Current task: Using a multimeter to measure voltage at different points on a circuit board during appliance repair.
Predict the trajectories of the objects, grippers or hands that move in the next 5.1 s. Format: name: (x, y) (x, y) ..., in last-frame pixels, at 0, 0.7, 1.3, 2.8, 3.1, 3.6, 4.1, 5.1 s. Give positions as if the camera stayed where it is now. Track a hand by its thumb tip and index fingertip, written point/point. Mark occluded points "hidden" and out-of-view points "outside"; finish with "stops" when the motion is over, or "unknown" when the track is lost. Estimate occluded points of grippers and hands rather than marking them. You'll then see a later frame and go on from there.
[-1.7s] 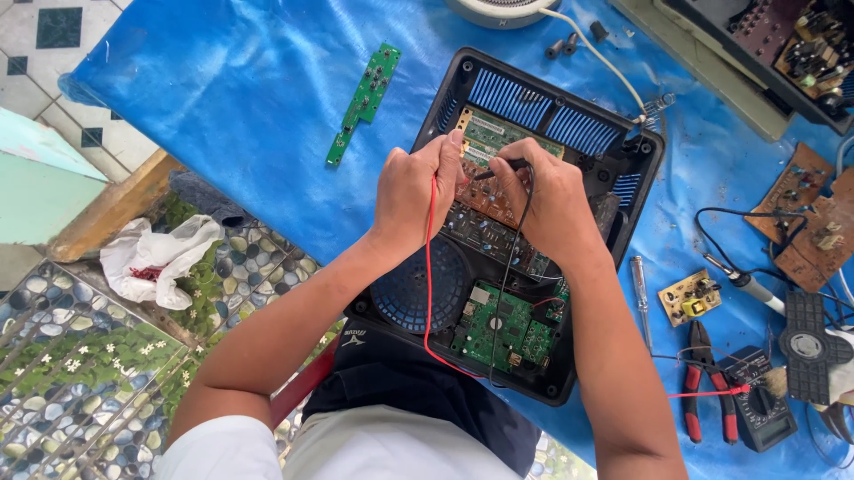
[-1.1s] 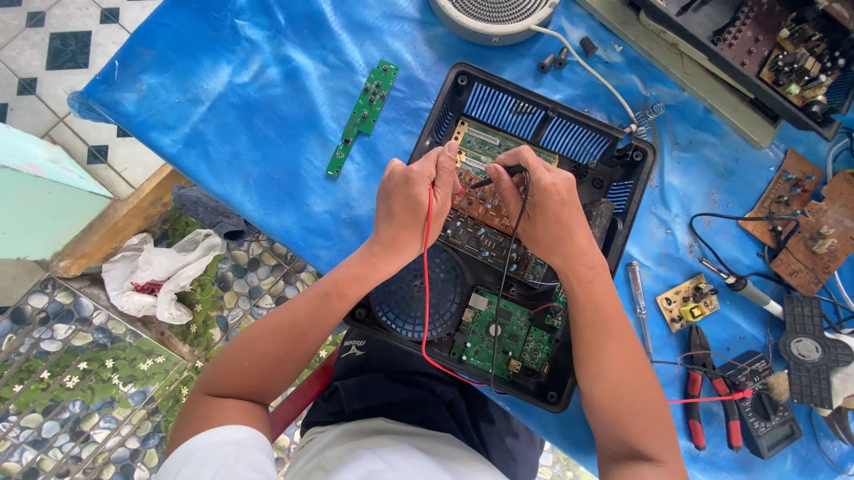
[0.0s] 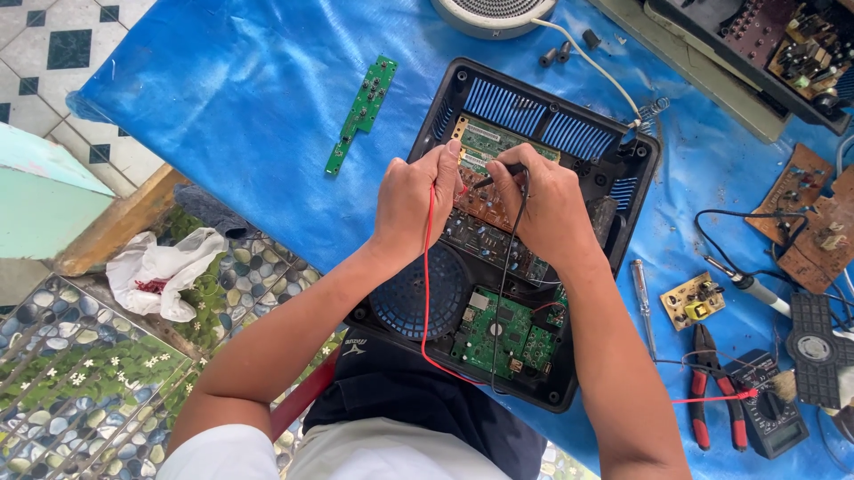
red multimeter probe: (462, 188) (469, 183) (477, 180) stops
black multimeter probe: (506, 172) (513, 167) (515, 167) (516, 167) (516, 167) (517, 166) stops
left hand: (455, 144)/(458, 192) (460, 135)/(466, 187) (469, 137)/(471, 185) stops
right hand: (494, 164)/(495, 169) (500, 154)/(504, 164) (500, 157)/(506, 164) (501, 154)/(507, 162) (502, 155)/(508, 163) (502, 155)/(508, 163) (504, 155)/(508, 162) (509, 153)/(513, 163)

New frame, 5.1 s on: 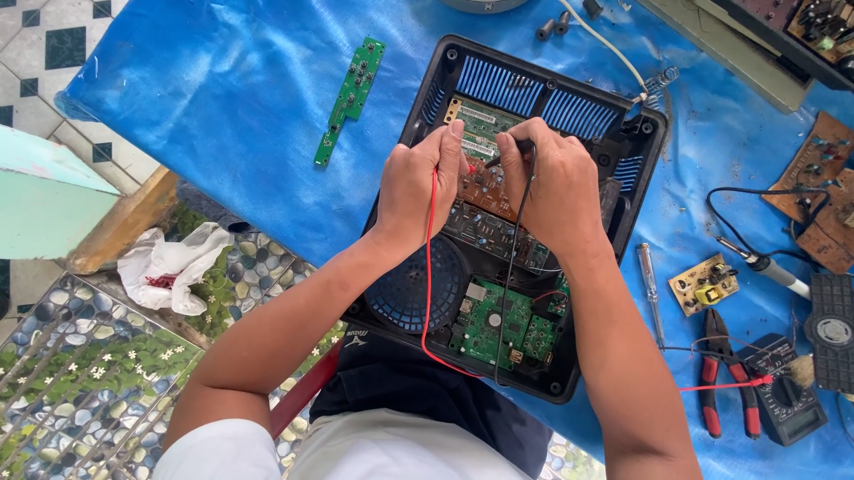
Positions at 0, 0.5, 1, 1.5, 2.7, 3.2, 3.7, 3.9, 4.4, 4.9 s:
red multimeter probe: (471, 168) (470, 168) (470, 170) (470, 171) (471, 169) (466, 168) (467, 172) (467, 173) (456, 171) (454, 172)
left hand: (458, 126)/(465, 176) (458, 127)/(465, 177) (458, 128)/(466, 178) (457, 126)/(465, 179) (455, 124)/(466, 177) (451, 125)/(463, 176) (451, 128)/(462, 179) (450, 128)/(462, 182) (435, 127)/(451, 179) (440, 131)/(451, 181)

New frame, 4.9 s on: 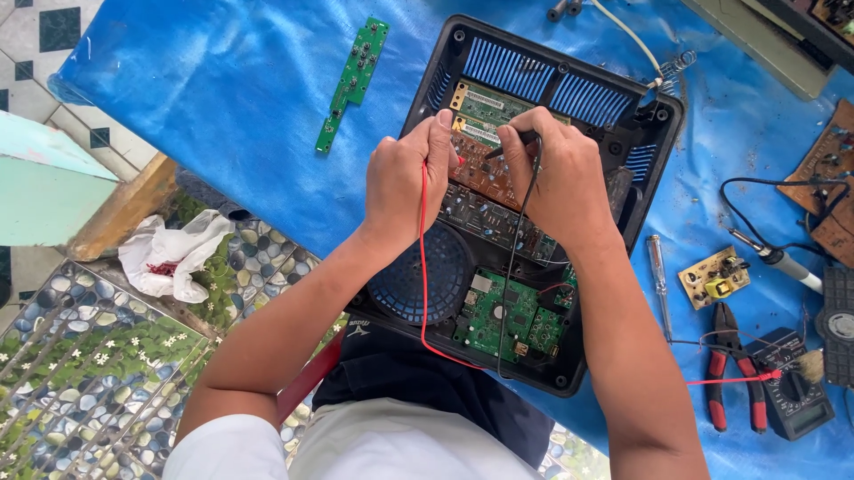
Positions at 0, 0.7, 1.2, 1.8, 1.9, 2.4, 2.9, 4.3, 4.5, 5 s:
red multimeter probe: (460, 160) (460, 165) (461, 166) (461, 167) (461, 167) (464, 161) (468, 167) (470, 171) stops
right hand: (504, 125)/(507, 137) (495, 135)/(497, 146) (492, 137)/(496, 147) (489, 139)/(493, 148) (488, 140)/(493, 149) (498, 132)/(502, 142) (498, 130)/(503, 141) (498, 133)/(502, 145) (500, 134)/(505, 147) (498, 138)/(503, 153)

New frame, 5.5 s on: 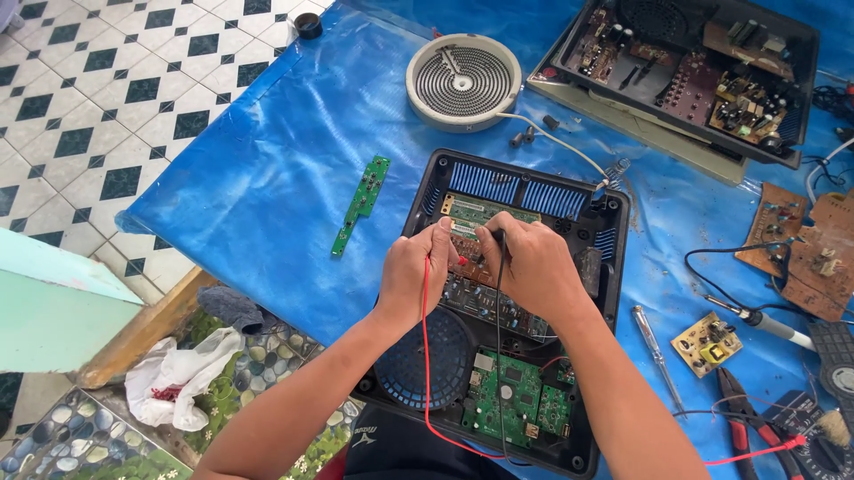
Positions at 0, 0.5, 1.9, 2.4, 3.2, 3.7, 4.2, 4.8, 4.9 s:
left hand: (445, 219)/(456, 267) (447, 224)/(458, 270) (455, 223)/(466, 269) (452, 221)/(467, 266) (454, 224)/(469, 268) (458, 224)/(470, 268) stops

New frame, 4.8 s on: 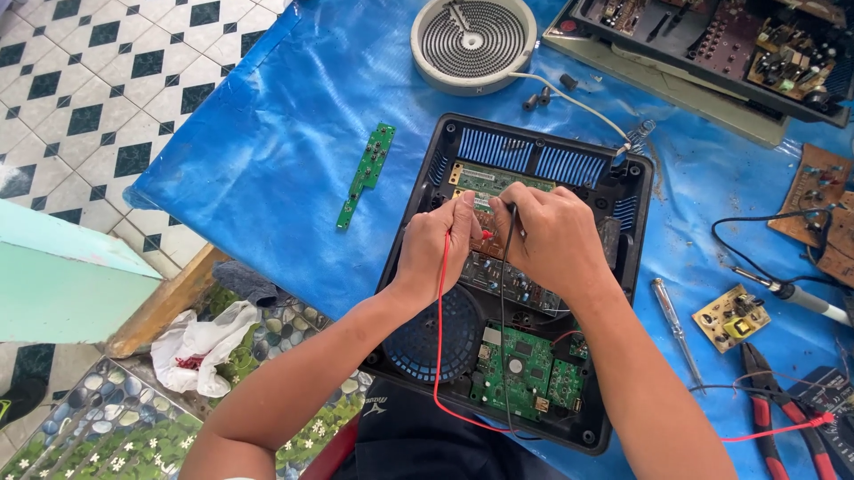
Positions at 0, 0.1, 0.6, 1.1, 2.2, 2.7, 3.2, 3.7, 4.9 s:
red multimeter probe: (486, 235) (486, 234) (482, 229) (481, 220) (507, 233) stops
black multimeter probe: (511, 212) (508, 213) (520, 203) (527, 196) (561, 204) (559, 204) (554, 206) (551, 205) (546, 208)
left hand: (469, 195)/(481, 245) (468, 195)/(481, 244) (458, 190)/(477, 237) (456, 185)/(473, 231) (489, 192)/(499, 240) (496, 187)/(504, 233) (488, 187)/(501, 238) (487, 186)/(501, 235) (492, 192)/(500, 239)
right hand: (495, 201)/(504, 215) (493, 205)/(501, 217) (503, 189)/(507, 204) (513, 182)/(518, 196) (546, 193)/(549, 203) (544, 194)/(548, 203) (538, 197)/(540, 205) (537, 197)/(539, 205) (532, 200)/(534, 207)

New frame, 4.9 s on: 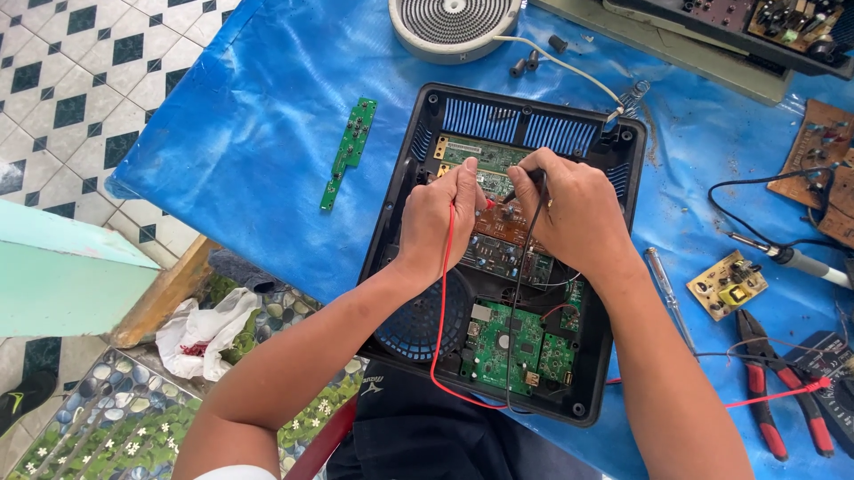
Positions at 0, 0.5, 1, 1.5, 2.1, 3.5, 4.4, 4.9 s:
red multimeter probe: (488, 203) (491, 205) (492, 205) (492, 206) (491, 215) (485, 218) (469, 216) (469, 216)
black multimeter probe: (530, 179) (528, 181) (531, 181) (523, 186) (519, 188) (518, 189) (511, 194) (509, 195)
right hand: (514, 170)/(518, 178) (515, 172)/(518, 181) (516, 171)/(521, 182) (509, 178)/(513, 184) (503, 180)/(507, 187) (501, 183)/(507, 188) (493, 190)/(501, 196) (493, 192)/(500, 197)

